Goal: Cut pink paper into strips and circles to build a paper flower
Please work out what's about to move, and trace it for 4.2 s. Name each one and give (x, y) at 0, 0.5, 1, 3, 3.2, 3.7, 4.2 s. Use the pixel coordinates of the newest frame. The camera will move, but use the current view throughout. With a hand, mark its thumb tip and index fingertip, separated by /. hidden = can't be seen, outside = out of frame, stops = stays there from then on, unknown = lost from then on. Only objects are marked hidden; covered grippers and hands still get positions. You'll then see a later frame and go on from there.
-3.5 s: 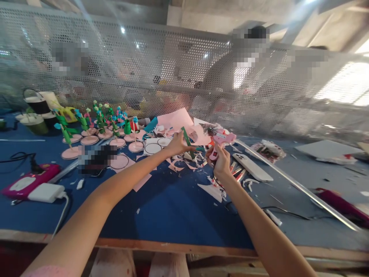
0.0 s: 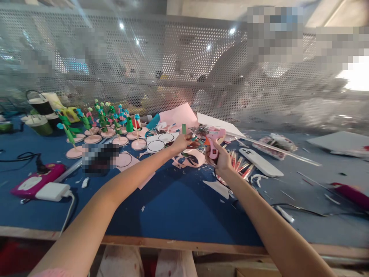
pink hot glue gun: (214, 142) (243, 131) (216, 140) (222, 160) stops
white paper with drawn circles: (159, 142) (159, 142) (159, 142) (159, 142) (159, 142) (159, 142) (155, 134)
blue paper flower on stick with pink base: (138, 134) (138, 134) (138, 134) (139, 136) (137, 135) (133, 133) (131, 128)
left hand: (196, 141)/(199, 141) (190, 146)/(194, 148) (193, 152)/(187, 139) (148, 147)/(139, 135) (144, 148)/(139, 138) (139, 147)/(131, 132) (148, 148)/(145, 138)
right hand: (213, 139)/(209, 150) (233, 132)/(228, 144) (212, 145)/(219, 149) (190, 157)/(193, 150) (190, 156)/(192, 151) (191, 157)/(191, 150) (168, 147)/(160, 136)

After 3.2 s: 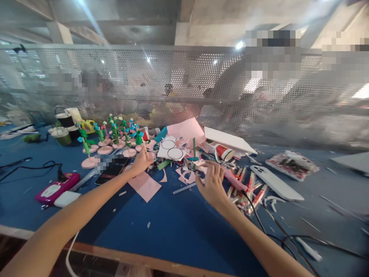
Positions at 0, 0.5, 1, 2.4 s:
white paper with drawn circles: (171, 150) (171, 150) (164, 149) (183, 132)
blue paper flower on stick with pink base: (146, 148) (142, 146) (141, 142) hidden
left hand: (152, 161)/(148, 150) (147, 159)/(140, 144) (156, 162)/(154, 152) (164, 119)/(164, 115)
right hand: (198, 173)/(200, 167) (199, 173)/(198, 166) (176, 161)/(168, 150) (186, 135)/(186, 130)

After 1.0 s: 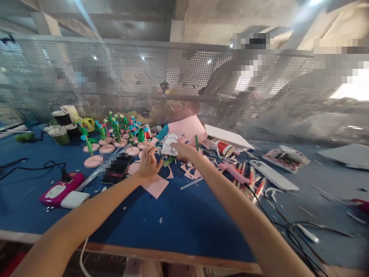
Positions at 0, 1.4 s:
white paper with drawn circles: (170, 145) (190, 128)
left hand: (161, 159)/(158, 149) (170, 115)/(170, 112)
right hand: (179, 157)/(171, 147) (190, 132)/(188, 126)

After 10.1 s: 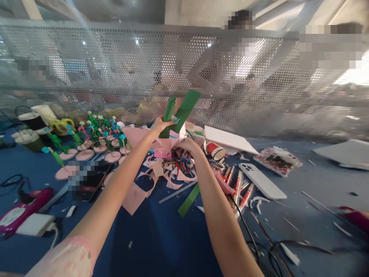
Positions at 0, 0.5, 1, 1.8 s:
wide green paper piece: (186, 110) (179, 120) (176, 128) (175, 130)
narrow green paper piece: (168, 117) (161, 131) (167, 136) (160, 132)
left hand: (177, 122)/(173, 120) (172, 135)/(168, 132) (168, 127)/(166, 124) (161, 122)/(161, 121)
right hand: (176, 147)/(176, 144) (173, 127)/(176, 127) (168, 133)/(181, 136) (169, 135)/(172, 136)

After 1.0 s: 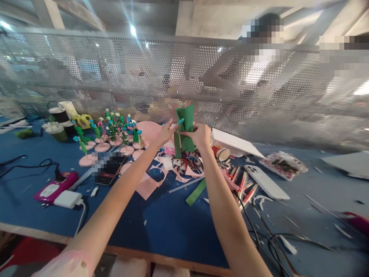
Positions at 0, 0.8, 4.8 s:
pale pink paper sheet: (149, 132) (149, 132) (187, 125)
right hand: (180, 131)/(193, 135) (182, 133)/(184, 134) (183, 141)/(186, 137)

